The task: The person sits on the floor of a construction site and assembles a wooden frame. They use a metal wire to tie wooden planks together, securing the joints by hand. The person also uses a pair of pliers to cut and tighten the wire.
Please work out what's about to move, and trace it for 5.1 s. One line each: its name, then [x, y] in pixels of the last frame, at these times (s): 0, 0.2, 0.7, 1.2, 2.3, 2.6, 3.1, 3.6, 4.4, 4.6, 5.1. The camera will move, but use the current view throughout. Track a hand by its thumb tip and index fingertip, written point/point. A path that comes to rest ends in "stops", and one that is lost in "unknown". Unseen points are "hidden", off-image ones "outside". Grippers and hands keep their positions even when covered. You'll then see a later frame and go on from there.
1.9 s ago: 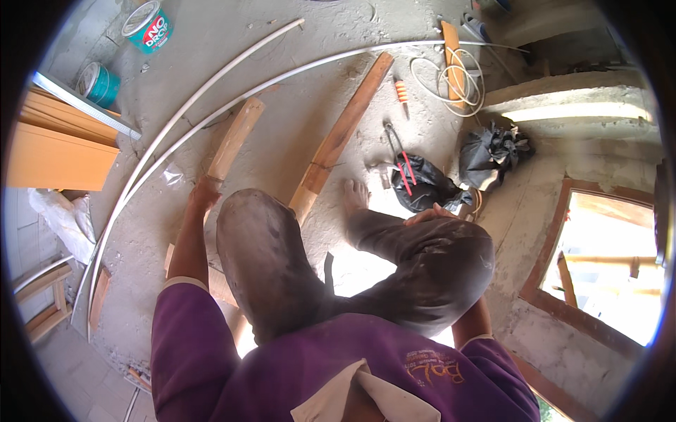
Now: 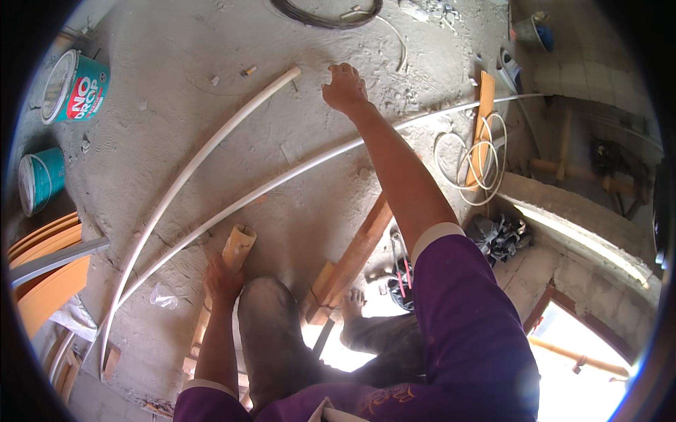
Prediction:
coil of dark metal wire: [326, 8] [326, 8] [325, 4] [322, 21] [397, 22] [437, 250] [434, 407] [389, 300] [384, 355] [379, 343] [395, 347]
left hand: [242, 265]/[221, 256] [243, 268]/[223, 260] [247, 270]/[225, 258] [246, 269]/[225, 259] [245, 262]/[223, 251] [203, 229]/[183, 222] [146, 383]/[207, 211] unknown
right hand: [331, 84]/[335, 67] [330, 61]/[334, 41] [333, 40]/[337, 27] [312, 63]/[329, 55] [453, 26]/[443, 51] [520, 211]/[506, 247] [461, 370]/[455, 343] [538, 288]/[473, 309] [451, 313]/[411, 317] [492, 287]/[418, 326] [508, 283]/[429, 328]

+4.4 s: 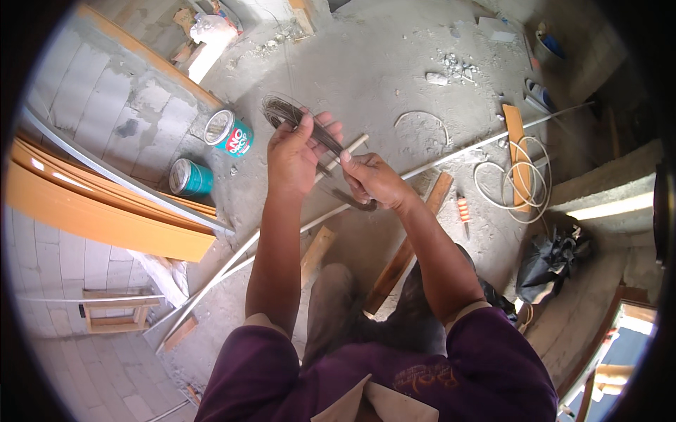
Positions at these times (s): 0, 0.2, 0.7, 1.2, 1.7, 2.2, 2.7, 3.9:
coil of dark metal wire: [319, 148] [323, 153] [331, 160] [336, 148] [337, 174] [351, 173] [369, 178] [363, 172]
left hand: [305, 117]/[313, 110] [288, 106]/[306, 110] [320, 114]/[317, 108] [326, 132]/[338, 108] [308, 152]/[332, 143] [334, 170]/[353, 168] [349, 181]/[364, 183] [360, 188]/[371, 189]
right hand: [345, 146]/[361, 184] [355, 135]/[360, 182] [362, 133]/[365, 183] [363, 139]/[368, 188] [370, 137]/[370, 152] [358, 143]/[367, 160] [370, 144]/[373, 154] [381, 155]/[377, 152]

